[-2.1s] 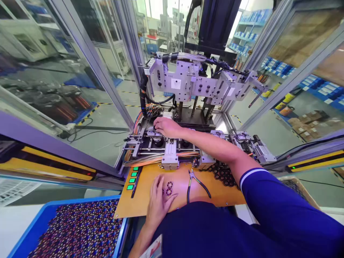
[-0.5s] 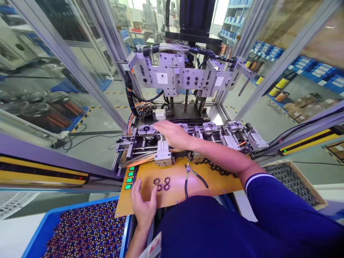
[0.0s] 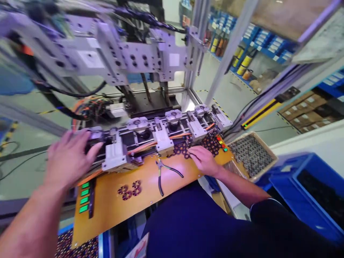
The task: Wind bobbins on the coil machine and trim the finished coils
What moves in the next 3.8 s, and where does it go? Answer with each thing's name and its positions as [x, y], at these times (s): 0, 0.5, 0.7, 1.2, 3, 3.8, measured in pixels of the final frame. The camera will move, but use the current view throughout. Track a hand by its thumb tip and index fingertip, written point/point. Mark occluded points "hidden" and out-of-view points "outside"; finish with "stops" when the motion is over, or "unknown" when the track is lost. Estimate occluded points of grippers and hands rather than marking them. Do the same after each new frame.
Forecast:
black ring bobbin: [187, 155] [184, 160] [161, 184] [141, 190] [137, 122] [137, 122]
left hand: [106, 141]/[90, 132] [149, 186]/[145, 171] [160, 193]/[160, 180] [146, 197]/[138, 188] [122, 191]/[106, 190] [150, 130]/[140, 122]
right hand: [190, 155]/[184, 153] [183, 163]/[181, 164] [164, 190]/[162, 187] [145, 195]/[141, 197] [143, 123]/[141, 127] [198, 157]/[192, 154]

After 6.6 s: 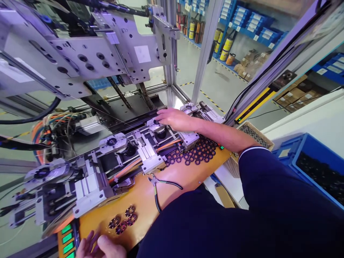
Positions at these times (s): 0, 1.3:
right hand: [165, 120]/[157, 124] [188, 166]/[187, 167]

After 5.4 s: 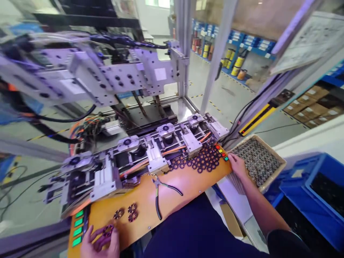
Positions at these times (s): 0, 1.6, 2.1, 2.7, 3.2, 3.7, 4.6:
copper-wound coil: [108, 231] outside outside outside outside outside outside
left hand: [117, 226]/[94, 223] [110, 257]/outside outside outside outside outside outside
right hand: [227, 152]/[227, 153] [223, 169]/[229, 156] unknown

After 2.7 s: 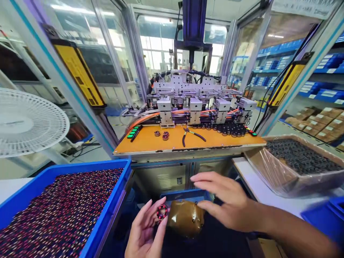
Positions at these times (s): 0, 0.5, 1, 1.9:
copper-wound coil: [162, 211] [169, 200] [171, 200] [184, 204]
left hand: [165, 217]/[152, 202] [170, 205]/[155, 188] [175, 201]/[159, 185] [189, 206]/[171, 192]
right hand: [204, 205]/[196, 186] [178, 212]/[177, 215] [184, 241]/[186, 255] [188, 201]/[192, 206]

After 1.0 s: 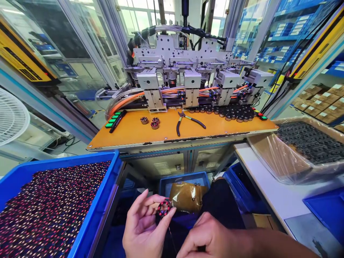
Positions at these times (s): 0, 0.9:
copper-wound coil: [164, 209] [181, 218]
left hand: [170, 208]/[148, 191] [186, 221]/[163, 200]
right hand: outside [185, 220]/[190, 216]

